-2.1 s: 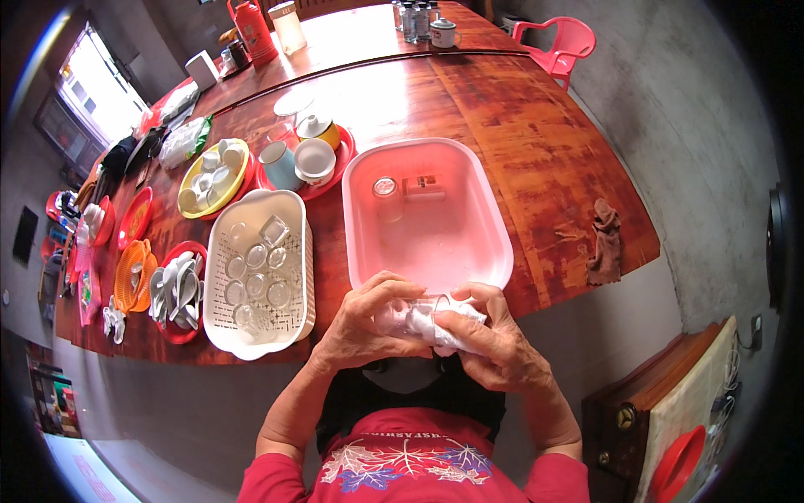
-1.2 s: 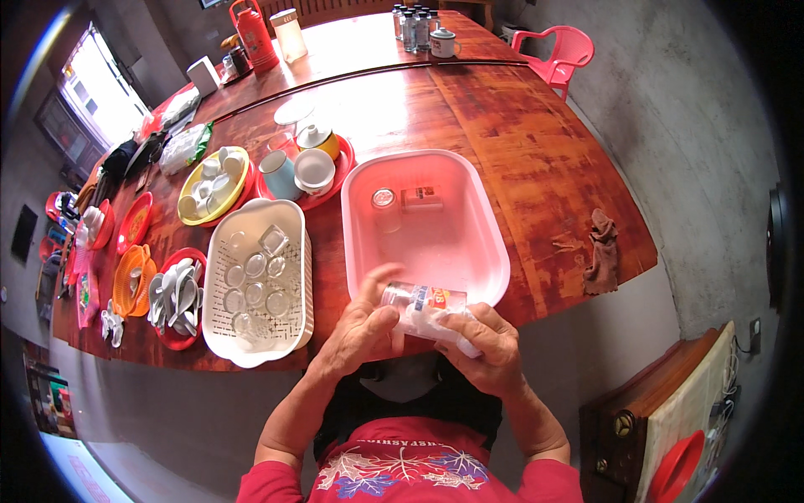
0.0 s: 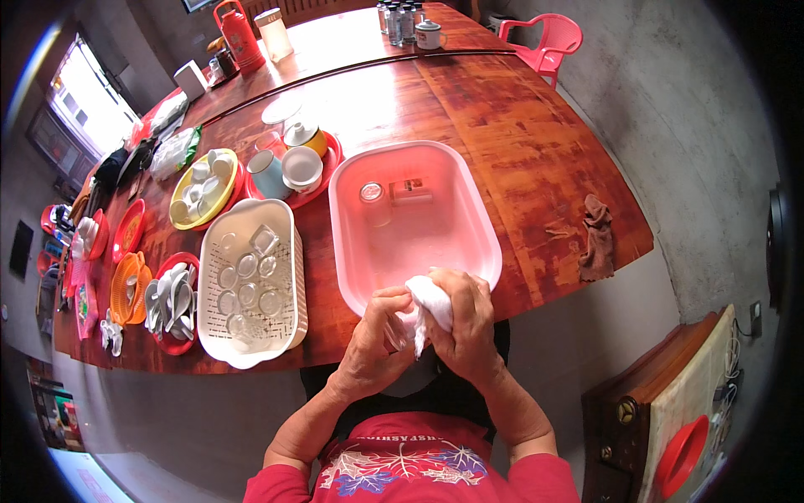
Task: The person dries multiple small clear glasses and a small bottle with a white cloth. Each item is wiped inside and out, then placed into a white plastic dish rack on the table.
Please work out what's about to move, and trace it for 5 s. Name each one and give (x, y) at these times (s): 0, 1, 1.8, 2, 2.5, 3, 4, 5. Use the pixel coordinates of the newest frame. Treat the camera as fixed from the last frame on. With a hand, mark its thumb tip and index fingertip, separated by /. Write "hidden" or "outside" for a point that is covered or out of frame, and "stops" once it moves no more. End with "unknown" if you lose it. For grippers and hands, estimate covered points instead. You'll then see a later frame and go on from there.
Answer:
white cloth: (427, 306) (428, 323) (445, 287) (417, 319) (440, 346) (452, 351) (455, 355) (482, 353)
clear glass with printed logo: (404, 322) (403, 291) (400, 287) (382, 288) (235, 318) (252, 332) hidden hidden
plain clear glass: (374, 202) (374, 202) (374, 202) (374, 202) (374, 202) (374, 202) (374, 202) (390, 196)
left hand: (420, 341)/(407, 301) (410, 322)/(381, 282) (414, 321)/(376, 283) (396, 311)/(359, 283) (255, 332)/(217, 304) (269, 346)/(249, 313) (306, 291)/(286, 251) (385, 221)/(374, 189)
right hand: (422, 315)/(429, 287) (426, 316)/(443, 300) (437, 287)/(437, 266) (400, 321)/(408, 294) (442, 335)/(443, 318) (461, 335)/(460, 321) (460, 342)/(460, 328) (486, 339)/(486, 327)

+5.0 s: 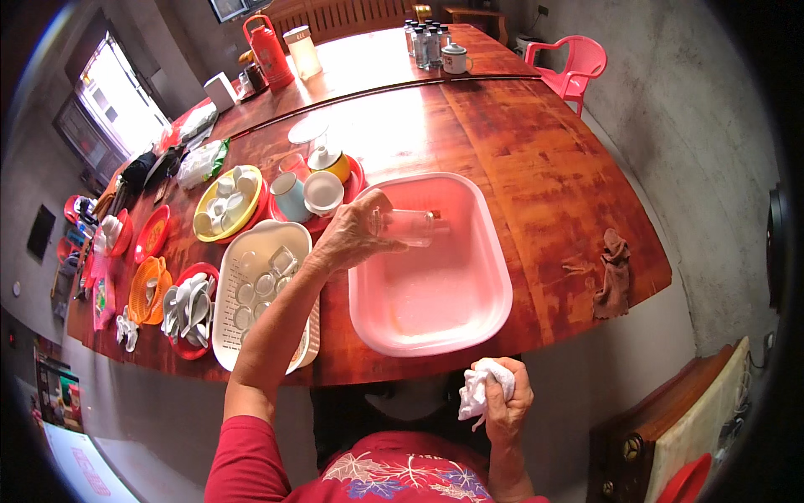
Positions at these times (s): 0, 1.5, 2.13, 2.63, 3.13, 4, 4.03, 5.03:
white cloth: (484, 389) (472, 304) (436, 334) (464, 315) (398, 381) (431, 370) (430, 370) (436, 411)
plain clear glass: (404, 228) (434, 309) (411, 327) (429, 371) (373, 325) (403, 371) (404, 371) (413, 371)
left hand: (398, 252)/(389, 220) (444, 325)/(436, 299) (420, 324)/(408, 301) (453, 407)/(439, 343) (401, 343)/(372, 303) (431, 396)/(413, 355) (433, 397)/(414, 355) (424, 378)/(403, 349)
right hand: (490, 375)/(491, 363) (477, 311)/(491, 283) (440, 346)/(446, 315) (470, 308)/(458, 291) (404, 384)/(402, 362) (426, 373)/(420, 353) (425, 370)/(421, 350) (441, 407)/(423, 395)

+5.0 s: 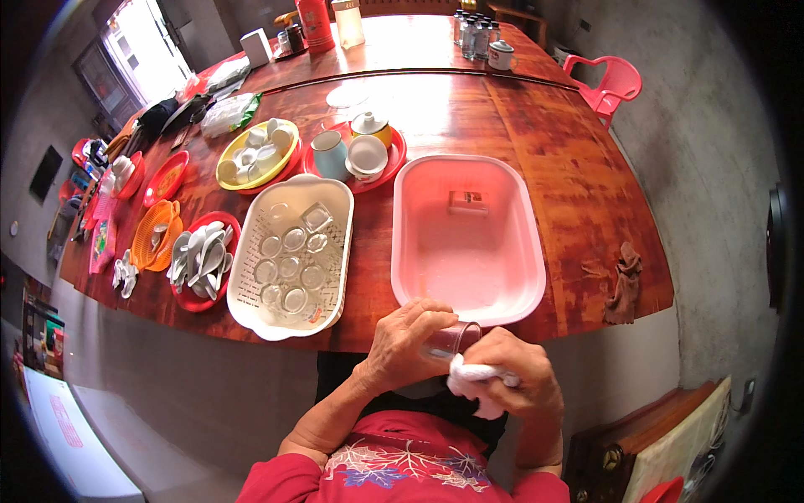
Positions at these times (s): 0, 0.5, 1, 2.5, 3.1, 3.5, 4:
white cloth: (479, 381) (487, 330) (472, 305) (437, 339) (436, 326) (426, 350) (468, 313)
plain clear glass: (454, 341) (452, 324) (443, 311) (406, 298) (406, 296) (404, 294) (449, 337)
left hand: (459, 350)/(449, 317) (467, 363)/(460, 302) (455, 339)/(427, 282) (359, 288)/(422, 258) (362, 307)/(399, 249) (410, 313)/(391, 248) (471, 368)/(447, 304)
right hand: (481, 378)/(471, 363) (492, 325)/(490, 300) (479, 314)/(482, 287) (449, 350)/(455, 326) (440, 325)/(434, 310) (429, 366)/(429, 347) (475, 318)/(463, 305)

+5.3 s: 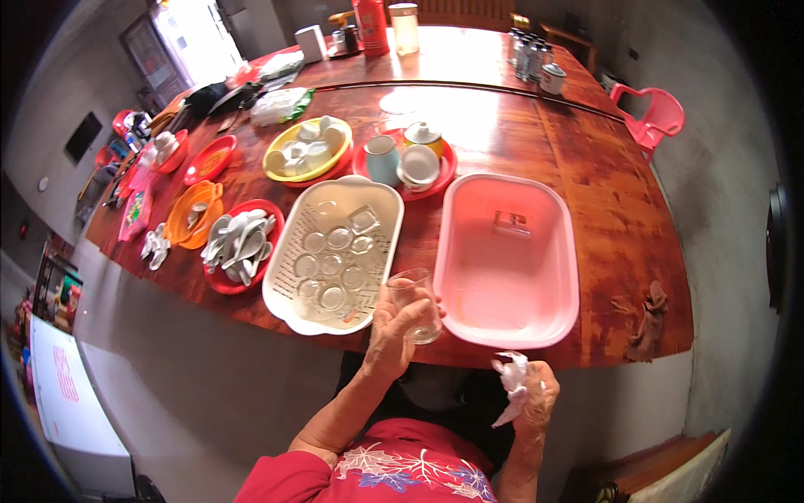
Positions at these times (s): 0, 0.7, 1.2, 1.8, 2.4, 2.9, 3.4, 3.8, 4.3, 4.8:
white cloth: (513, 384) (510, 390) (464, 297) hidden hidden (410, 180) (426, 193) (400, 217) (466, 191) (518, 241)
plain clear glass: (416, 306) (292, 224) (286, 234) (283, 228) (304, 212) (324, 220) stops
small clear glass cup: (327, 211) (327, 211) (327, 211) (335, 199) (344, 188) (383, 163) (400, 167) (374, 189) (323, 138) (360, 142)
left hand: (422, 303)/(410, 282) (300, 234)/(284, 208) (295, 246)/(279, 220) (287, 241)/(270, 214) (311, 225)/(299, 192) (329, 230)/(332, 204) (332, 233)/(336, 211) (369, 222)/(362, 159) (341, 153)/(319, 129) (362, 164)/(358, 128)
right hand: (532, 367)/(520, 372) (530, 373)/(520, 378) (444, 287)/(445, 268) (333, 231)/(327, 209) (346, 196)/(350, 171) (389, 177)/(400, 145) (406, 186)/(417, 155) (381, 208)/(388, 169) (455, 167)/(456, 161) (515, 219)/(514, 211)

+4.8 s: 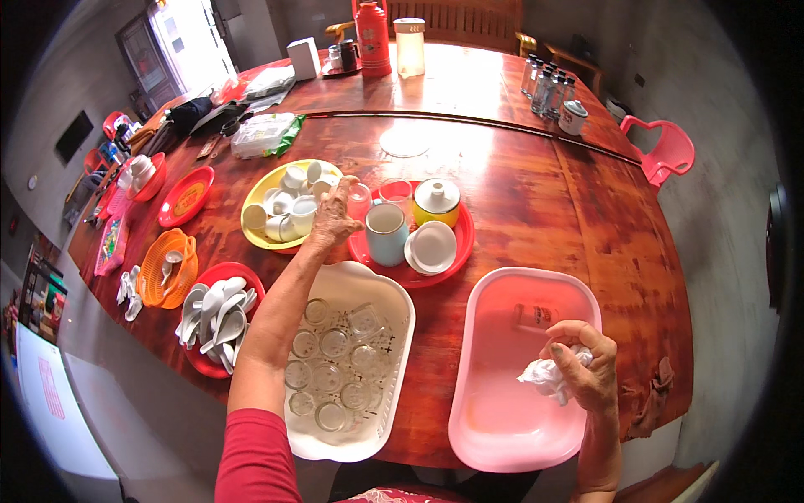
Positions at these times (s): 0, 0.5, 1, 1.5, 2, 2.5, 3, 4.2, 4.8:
white cloth: (551, 373) (577, 369) (551, 366) (588, 373) (622, 423) (601, 467) (599, 474) (537, 427) (509, 465)
clear glass with printed logo: (535, 319) (535, 319) (535, 319) (535, 319) (526, 312) (524, 323) (504, 340) (512, 436) (497, 429)
left hand: (359, 226)/(355, 181) (358, 227)/(359, 185) (365, 231)/(357, 188) (360, 204)/(356, 174) (527, 326)/(532, 306) (528, 340)/(538, 317) (498, 351)/(516, 321) (511, 436)/(519, 409) (473, 442)/(506, 396)
right hand: (552, 348)/(551, 333) (584, 336)/(579, 336) (552, 345)/(553, 341) (588, 353)/(592, 351) (648, 394)/(637, 391) (630, 441)/(623, 437) (624, 469)/(625, 443) (527, 446)/(540, 418) (504, 465)/(521, 463)

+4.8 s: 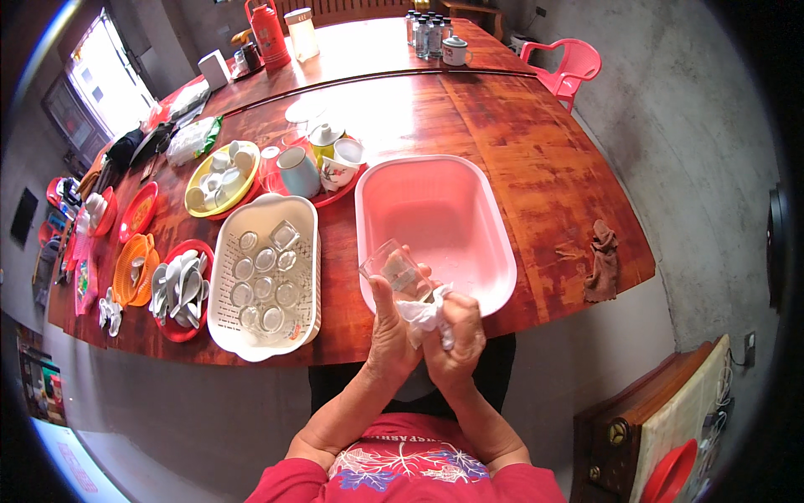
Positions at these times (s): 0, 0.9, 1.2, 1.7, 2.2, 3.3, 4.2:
white cloth: (427, 314) (450, 340) (438, 320) (457, 360) (463, 385) (445, 385) (401, 284)
clear glass with printed logo: (397, 275) (416, 302) (412, 316) (428, 313) (415, 327) (398, 339) (381, 334)
left hand: (369, 281)/(405, 254) (432, 344)/(401, 271) (432, 336)/(422, 288) (400, 313)/(393, 268) (414, 349)/(398, 286) (405, 370)/(381, 310) (409, 340)/(381, 311)
right hand: (425, 317)/(437, 308) (457, 324)/(449, 309) (449, 346)/(440, 316) (441, 347)/(442, 328) (452, 363)/(424, 331) (441, 383)/(423, 342) (390, 331)/(394, 303)

